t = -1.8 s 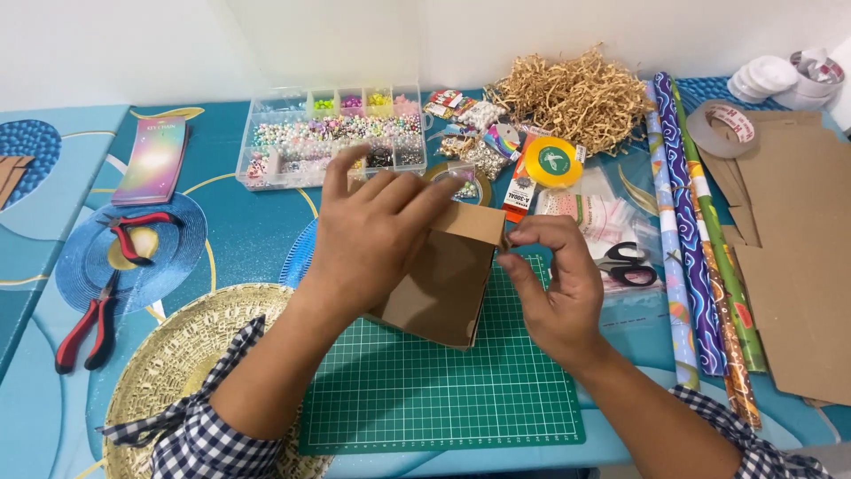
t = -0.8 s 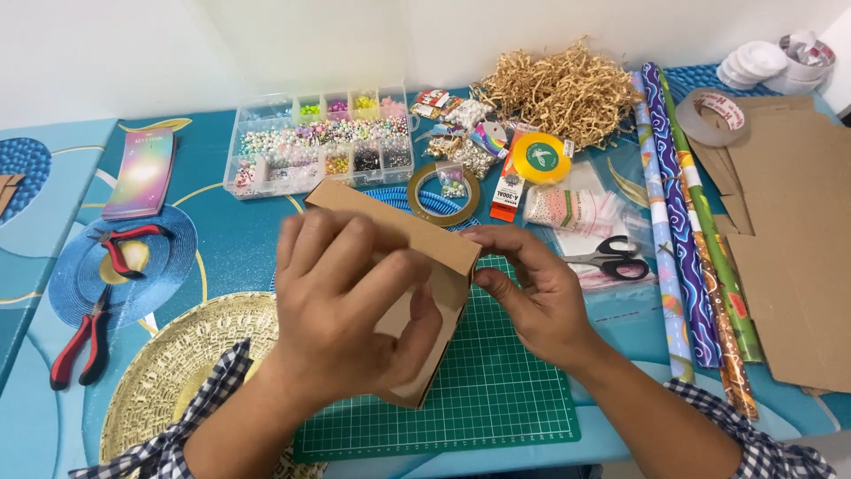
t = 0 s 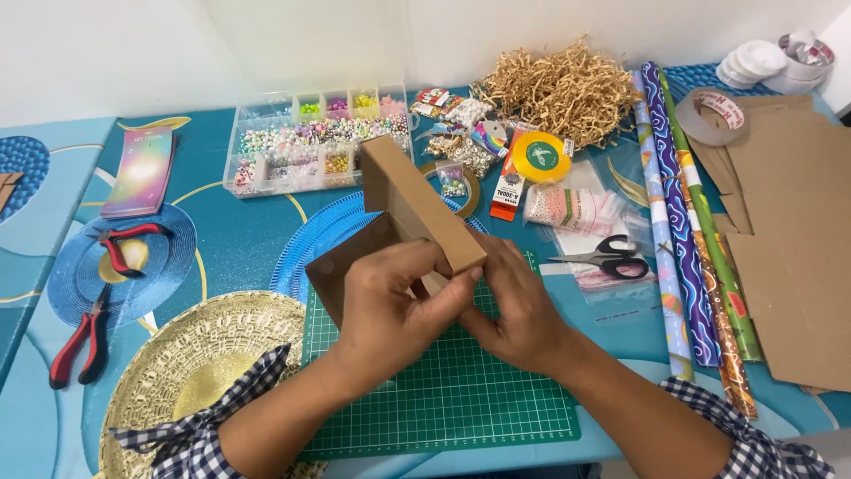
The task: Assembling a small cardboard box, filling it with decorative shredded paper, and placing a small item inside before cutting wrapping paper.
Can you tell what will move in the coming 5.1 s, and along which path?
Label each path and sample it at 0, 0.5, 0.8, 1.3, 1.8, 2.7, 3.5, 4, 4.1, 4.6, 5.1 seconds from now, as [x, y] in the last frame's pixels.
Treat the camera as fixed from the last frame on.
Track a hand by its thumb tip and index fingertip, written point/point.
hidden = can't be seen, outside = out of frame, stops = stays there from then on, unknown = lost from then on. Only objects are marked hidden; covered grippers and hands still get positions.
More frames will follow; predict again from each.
small brown cardboard box: [394, 239] [392, 241] [417, 264] [437, 267] [452, 293] [446, 301] [443, 307] [445, 294] [446, 295] [448, 313] [453, 309]
left hand: [476, 269]/[462, 284] [474, 266]/[468, 289] [430, 244]/[442, 273] [368, 221]/[380, 150] [365, 226]/[387, 188] [324, 238]/[386, 202] [384, 252]/[387, 209] [319, 233]/[356, 180] [331, 243]/[352, 186] [387, 305]/[371, 222] [361, 295]/[388, 254]
right hand: [446, 294]/[458, 225] [448, 307]/[451, 227] [461, 283]/[461, 220] [502, 233]/[507, 172] [530, 219]/[523, 180] [556, 220]/[506, 193] [515, 230]/[514, 228] [544, 233]/[504, 191] [546, 237]/[515, 192] [532, 307]/[492, 239] [548, 286]/[506, 240]

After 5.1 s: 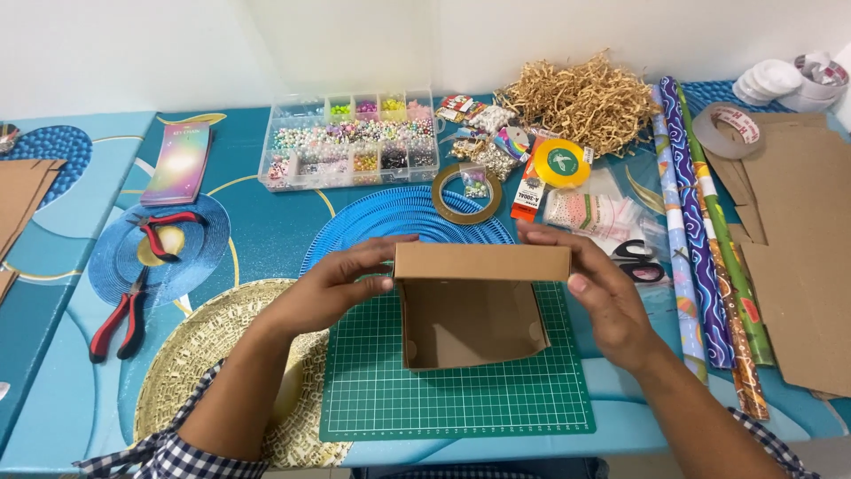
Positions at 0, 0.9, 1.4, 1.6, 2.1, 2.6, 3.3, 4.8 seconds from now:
small brown cardboard box: [479, 301] [473, 314] [473, 309] [483, 299] [480, 293] [494, 264] [495, 258] [487, 262]
left hand: [390, 285]/[417, 247] [397, 279]/[426, 266] [416, 380]/[393, 227] [444, 376]/[375, 227] [453, 370]/[369, 228] [437, 350]/[408, 239] [432, 307]/[427, 264] [400, 256]/[409, 235]
right hand: [572, 280]/[531, 237] [550, 363]/[505, 291] [536, 348]/[504, 294] [565, 325]/[526, 282] [546, 335]/[536, 267] [563, 197]/[568, 185] [525, 206]/[540, 185] [553, 238]/[544, 228]

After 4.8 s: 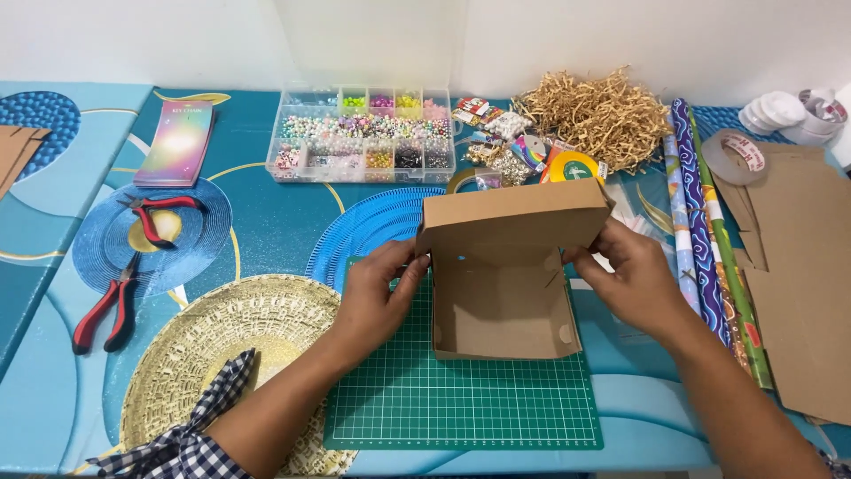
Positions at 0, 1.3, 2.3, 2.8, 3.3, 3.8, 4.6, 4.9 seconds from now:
small brown cardboard box: [508, 271] [502, 302] [487, 275] [463, 252] [463, 256] [465, 256] [467, 265] [460, 268]
left hand: [420, 260]/[429, 239] [414, 299]/[438, 244] [455, 330]/[428, 228] [409, 285]/[389, 220] [376, 317]/[384, 226] [438, 299]/[437, 244] [427, 327]/[394, 200] [424, 334]/[392, 209]
right hand: [573, 252]/[566, 241] [567, 280]/[550, 252] [539, 334]/[535, 269] [510, 305]/[509, 252] [514, 314]/[502, 263] [485, 320]/[474, 258] [504, 355]/[482, 238] [496, 351]/[476, 246]

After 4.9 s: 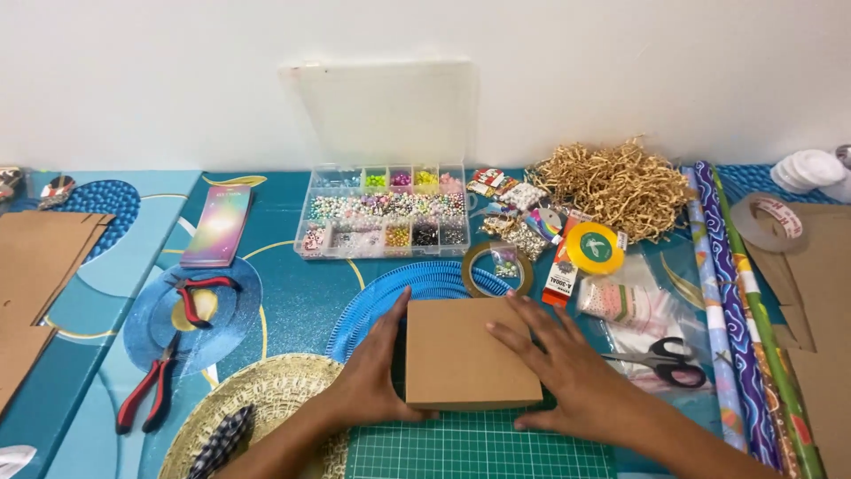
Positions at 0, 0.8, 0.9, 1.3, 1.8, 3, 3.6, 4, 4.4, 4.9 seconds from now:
small brown cardboard box: [471, 353] [468, 355] [469, 356] [466, 316] [454, 307] [487, 340] stops
handful of tan shredded paper: hidden hidden hidden hidden hidden [599, 136] [606, 124] [635, 117] [639, 122] [703, 80]
left hand: [438, 417]/[406, 288] [431, 418]/[396, 287] [432, 421]/[393, 285] [435, 421]/[382, 284] [431, 407]/[371, 274] [389, 357]/[367, 264] [621, 161]/[589, 99] [587, 161]/[585, 148] [544, 181]/[542, 168] [577, 193]/[566, 112]
right hand: [514, 432]/[489, 325] [519, 421]/[499, 317] [521, 397]/[501, 318] [512, 229]/[526, 212] [584, 233]/[586, 229] [628, 135]/[609, 121] [624, 124]/[614, 105] [688, 102]/[672, 90] [715, 83]/[701, 73] [756, 55]/[757, 42]

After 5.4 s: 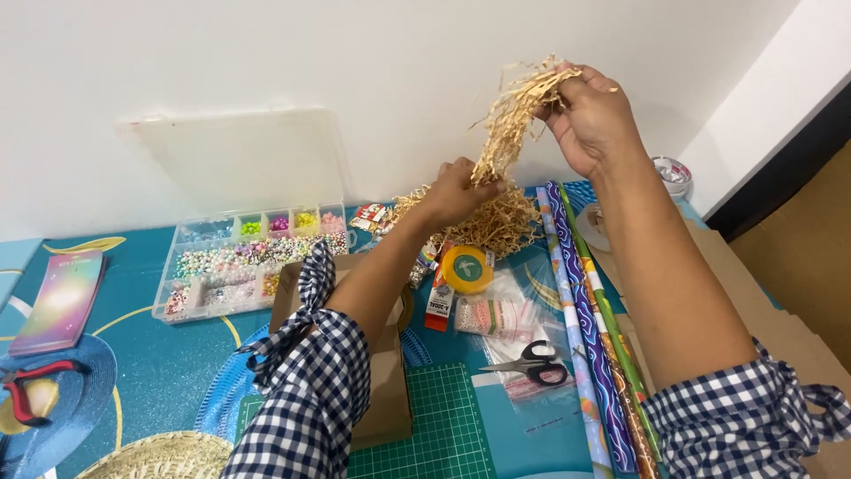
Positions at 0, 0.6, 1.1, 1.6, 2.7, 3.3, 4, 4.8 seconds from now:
handful of tan shredded paper: [521, 109] [556, 119] [640, 70] [762, 59] [331, 307] [346, 394] [349, 379] [333, 370]
left hand: [504, 182]/[494, 189] [512, 201]/[499, 153] [498, 184]/[489, 196] [472, 172]/[431, 143] [326, 321]/[338, 287] [278, 400]/[318, 386] [325, 421]/[324, 414] [300, 361]/[310, 343]
right hand: [556, 81]/[551, 68] [575, 98]/[580, 77] [669, 60]/[675, 45] outside/[821, 17] [367, 287]/[348, 275] [444, 371]/[390, 400] [380, 352]/[372, 362] [404, 367]/[389, 365]

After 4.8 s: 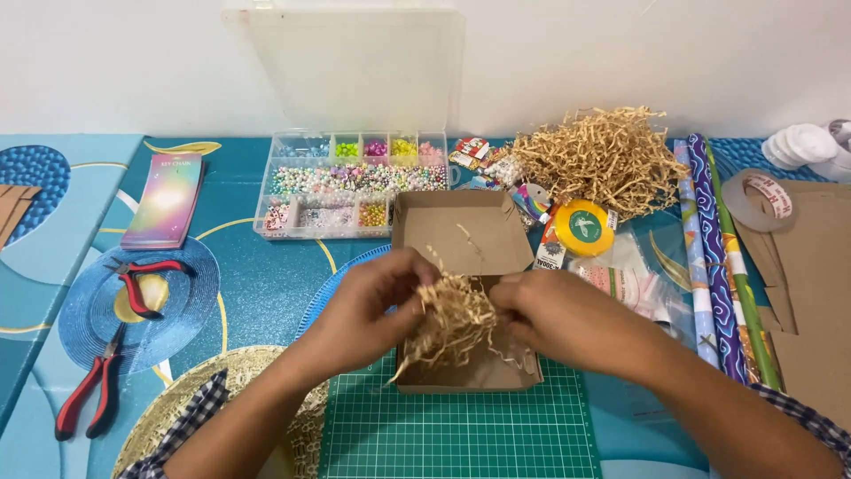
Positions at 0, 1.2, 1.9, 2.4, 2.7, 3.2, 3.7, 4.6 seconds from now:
handful of tan shredded paper: [449, 319] [470, 336] [461, 343] [459, 356] [491, 350] [457, 352] [458, 344] [455, 344]
left hand: [421, 305]/[434, 289] [416, 347]/[434, 335] [404, 397]/[427, 402] [424, 403]/[410, 401] [472, 400]/[490, 389] [417, 373]/[408, 371] [414, 363]/[417, 351] [424, 308]/[443, 291]
right hand: [521, 327]/[502, 322] [462, 455]/[450, 413] [475, 395]/[484, 400] [503, 389]/[473, 388] [529, 348]/[513, 334] [496, 389]/[506, 387] [481, 386]/[465, 392] [643, 118]/[645, 107]

